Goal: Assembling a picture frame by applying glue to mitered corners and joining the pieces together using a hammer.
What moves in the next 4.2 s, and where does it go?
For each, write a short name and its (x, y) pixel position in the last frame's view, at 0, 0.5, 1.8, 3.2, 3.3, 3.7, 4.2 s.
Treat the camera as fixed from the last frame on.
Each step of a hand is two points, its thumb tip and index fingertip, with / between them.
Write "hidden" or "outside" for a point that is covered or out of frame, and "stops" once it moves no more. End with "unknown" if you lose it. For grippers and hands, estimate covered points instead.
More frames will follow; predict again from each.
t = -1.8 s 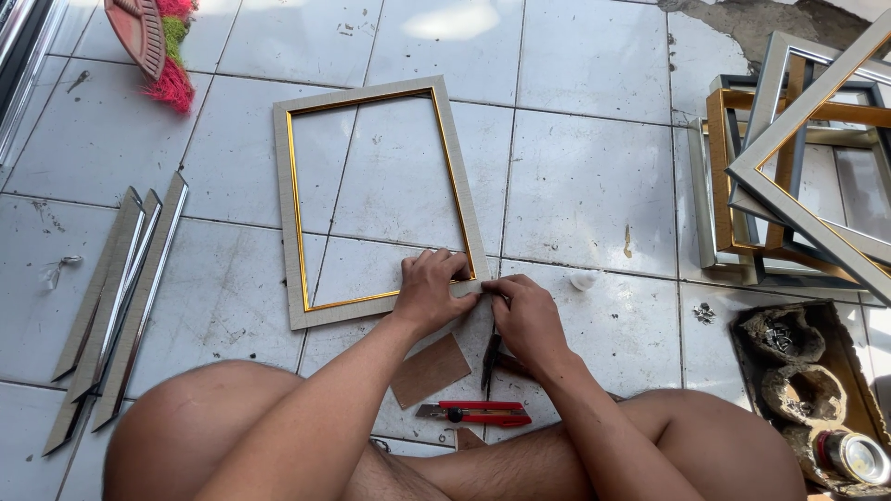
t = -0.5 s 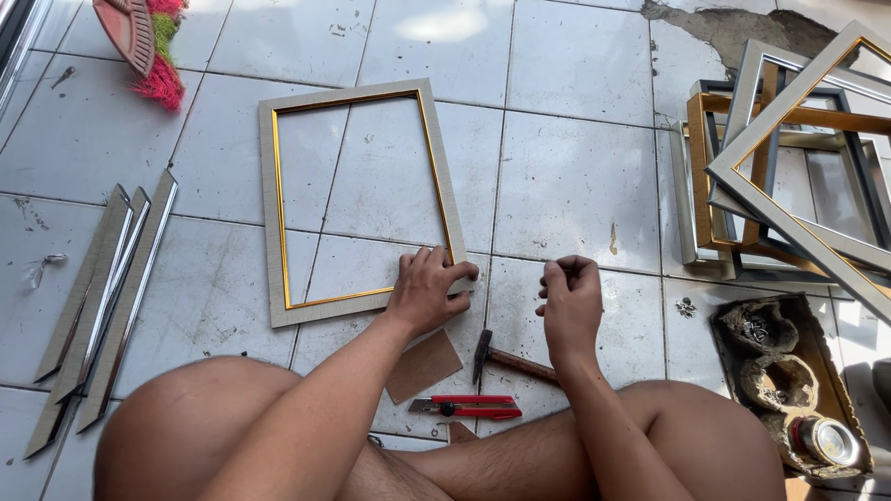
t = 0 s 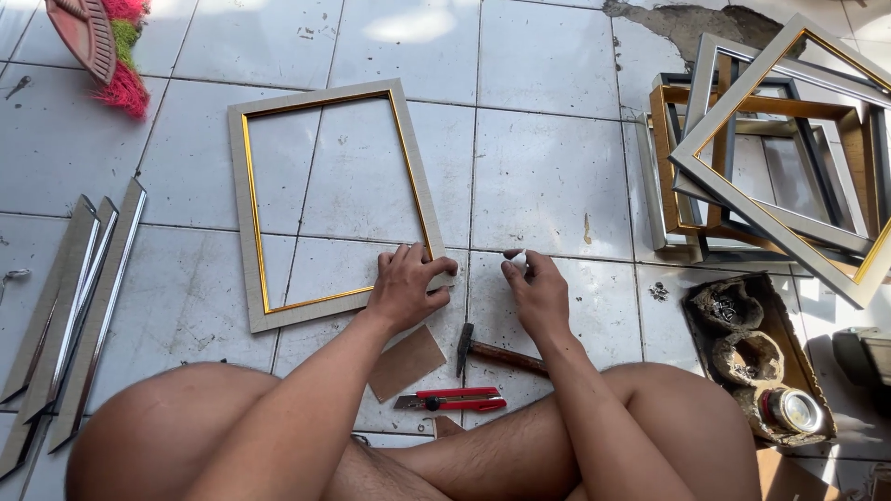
small white glue bottle: (522, 263) (478, 290) (477, 291) (534, 260) stops
right hand: (509, 267)/(509, 257) (476, 303)/(483, 290) (478, 302)/(481, 291) (487, 287)/(497, 284) (463, 287)/(469, 288) (460, 286)/(469, 292) (482, 285)/(474, 290)

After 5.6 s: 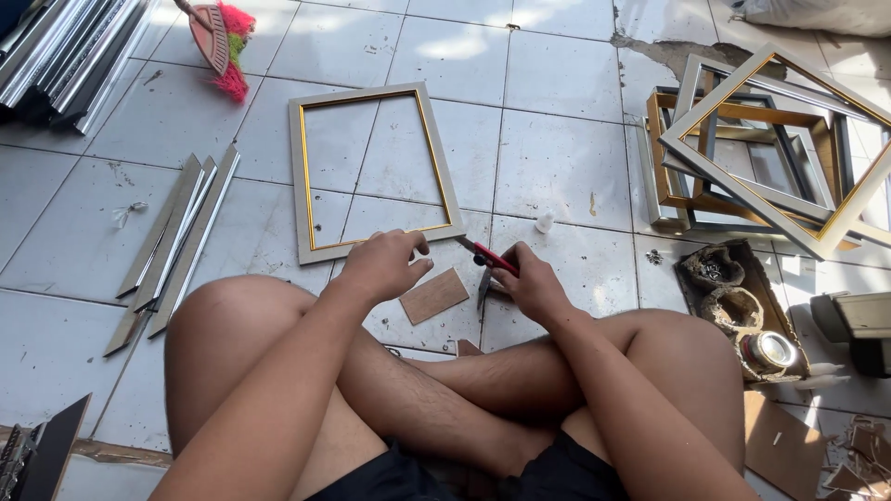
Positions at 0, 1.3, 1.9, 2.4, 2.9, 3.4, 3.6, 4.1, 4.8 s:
grey picture frame with gold trim and dark back: (374, 171) (372, 150) (378, 162) (378, 162) (379, 167) (379, 167) (379, 166) (389, 164) (460, 136)
red utility knife: (489, 256) (494, 226) (497, 226) (494, 236) (495, 218) (492, 233) (495, 214) (495, 249) (503, 240)
left hand: (424, 262)/(423, 255) (461, 242)/(456, 217) (463, 244)/(454, 218) (452, 248)/(446, 218) (435, 256)/(435, 226) (428, 251)/(433, 227) (429, 247)/(434, 228) (426, 235)/(441, 228) (456, 204)/(440, 186)
right hand: (496, 275)/(503, 263) (498, 250)/(509, 241) (501, 244)/(512, 237) (500, 249)/(512, 242) (502, 237)/(514, 232) (497, 249)/(509, 243) (501, 234)/(511, 229) (515, 270)/(504, 253) (499, 205)/(485, 234)

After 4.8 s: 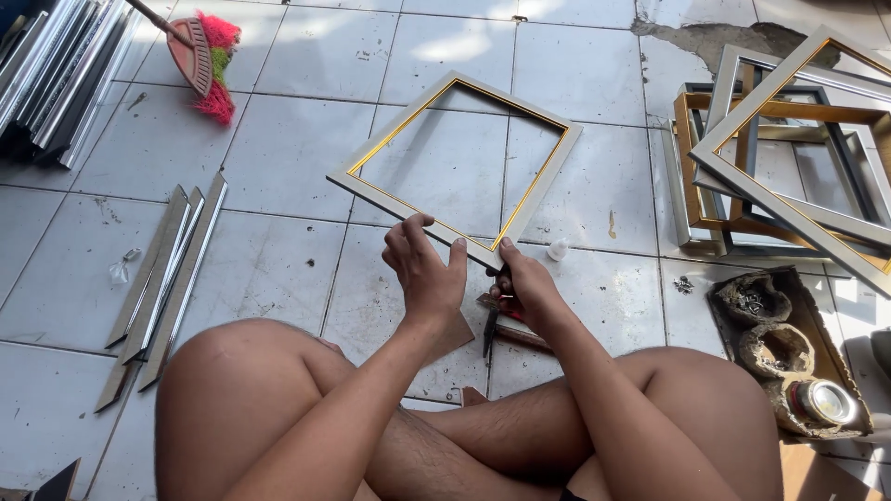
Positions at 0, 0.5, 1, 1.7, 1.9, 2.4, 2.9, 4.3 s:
grey picture frame with gold trim and dark back: (457, 167) (456, 179) (521, 87) (403, 73) (362, 62) (239, 11) outside outside
small white glue bottle: (557, 250) (557, 250) (557, 250) (557, 250) (557, 250) (539, 205) (468, 224) (426, 218)
left hand: (455, 245)/(436, 224) (451, 260)/(434, 255) (451, 267)/(405, 213) (471, 250)/(449, 225) (461, 246)/(444, 200) (440, 227)/(428, 163) (377, 235)/(372, 152) (350, 233)/(344, 146)
right hand: (504, 241)/(490, 272) (489, 242)/(486, 257) (479, 248)/(484, 266) (517, 230)/(513, 212) (562, 261)/(595, 233) (517, 212)/(518, 200) (451, 251)/(460, 232) (416, 246)/(434, 228)

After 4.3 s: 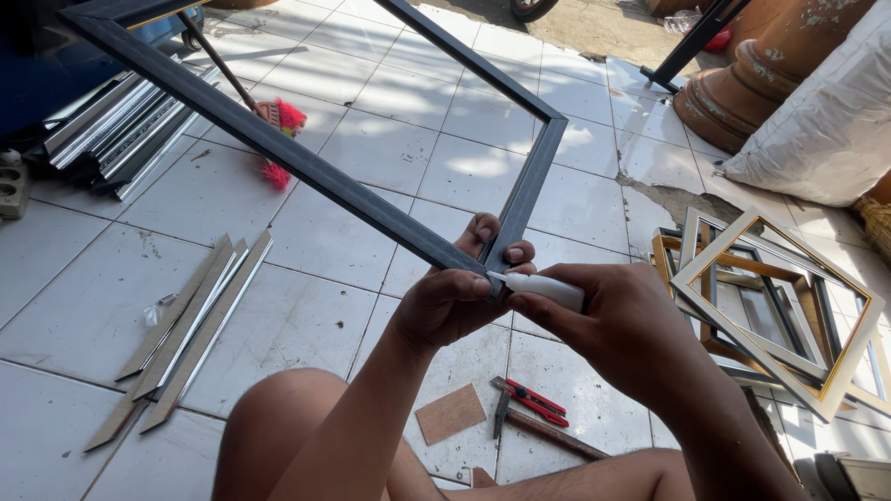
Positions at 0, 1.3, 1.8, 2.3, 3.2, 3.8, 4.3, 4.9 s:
grey picture frame with gold trim and dark back: (331, 114) (318, 119) (316, 123) (324, 128) (457, 143) (437, 149) (528, 173) (607, 246)
small white glue bottle: (544, 291) (542, 294) (541, 297) (575, 285) (588, 351) stops
left hand: (480, 294)/(480, 233) (475, 291)/(473, 231) (470, 286)/(471, 228) (484, 282)/(475, 231) (524, 322)/(514, 280) (524, 318)/(519, 285) (508, 338)/(493, 308) (525, 308)/(503, 294)
right hand: (524, 311)/(529, 301) (517, 313)/(531, 324) (518, 320)/(528, 322) (549, 294)/(548, 291) (595, 366)/(612, 347) (527, 361)/(560, 310) (520, 340)/(531, 308) (569, 299)/(553, 305)

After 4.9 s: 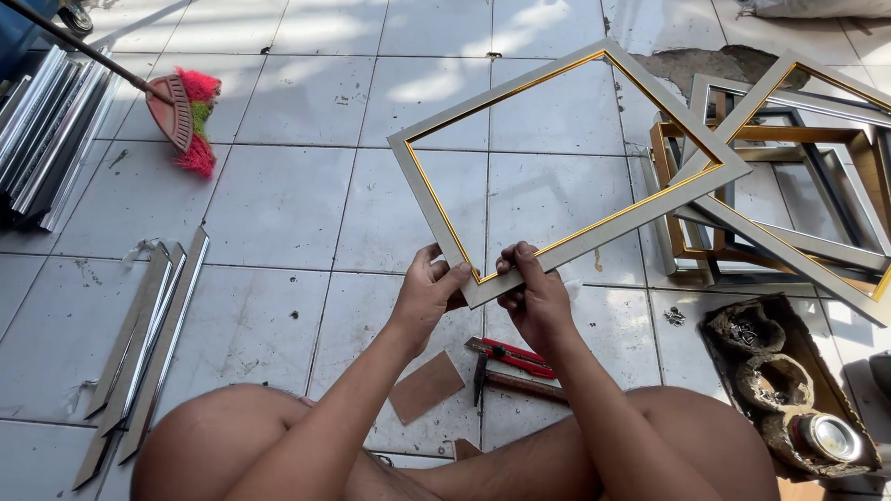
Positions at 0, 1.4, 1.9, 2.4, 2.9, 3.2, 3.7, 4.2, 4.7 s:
grey picture frame with gold trim and dark back: (561, 167) (475, 229) (447, 227) (449, 191) (452, 207) (462, 206) (467, 189) (557, 111) (384, 122)
left hand: (469, 268)/(450, 251) (414, 234)/(443, 235) (329, 240)/(371, 227) (465, 274)/(470, 250) (414, 249)/(429, 268) (413, 256)/(429, 274) (416, 240)/(432, 262) (463, 268)/(429, 239) (464, 267)/(464, 257)
right hand: (524, 244)/(508, 255) (467, 290)/(471, 255) (574, 239)/(564, 243) (490, 262)/(477, 269) (492, 265)/(479, 273) (490, 268)/(485, 279) (502, 258)/(489, 268) (512, 250)/(503, 243) (463, 289)/(473, 249)

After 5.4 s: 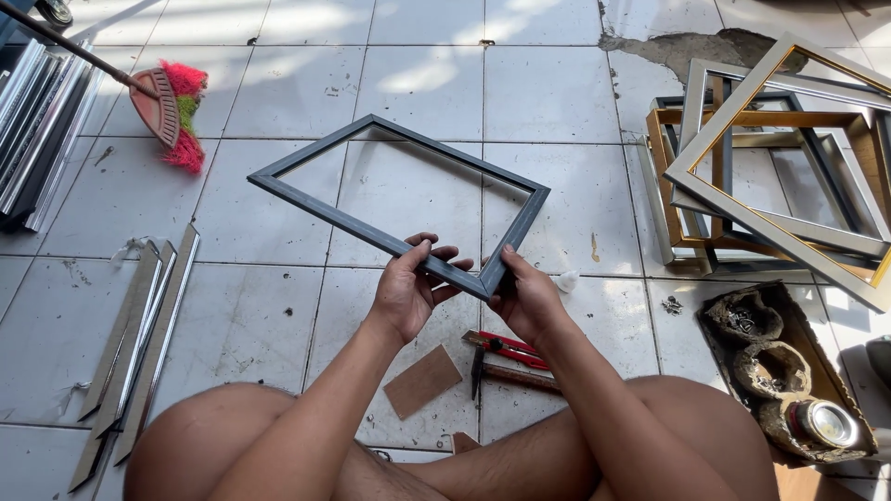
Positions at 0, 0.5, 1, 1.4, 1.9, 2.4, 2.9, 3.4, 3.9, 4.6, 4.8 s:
grey picture frame with gold trim and dark back: (408, 198) (396, 199) (397, 200) (395, 198) (391, 188) (392, 188) (393, 186) (394, 188) (397, 199) (397, 206) (405, 206)
small white glue bottle: (567, 281) (567, 281) (513, 282) (474, 306) (475, 307) (476, 306) (478, 310) (478, 310) (542, 268) (563, 277) (563, 277)
left hand: (424, 241)/(426, 238) (413, 250)/(409, 247) (407, 254)/(402, 256) (405, 254)/(399, 256) (407, 253)/(403, 255) (408, 254)/(403, 254) (408, 254)/(403, 254) (408, 254)/(403, 255) (407, 254)/(400, 256) (411, 262)/(411, 264) (417, 262)/(416, 265)
right hand: (510, 244)/(489, 261) (584, 260)/(586, 248) (501, 290)/(503, 282) (468, 318)/(472, 308) (466, 316)/(471, 305) (465, 315)/(470, 308) (465, 320)/(471, 315) (467, 319)/(471, 315) (532, 274)/(541, 267) (511, 293)/(528, 288) (455, 294)/(463, 302)

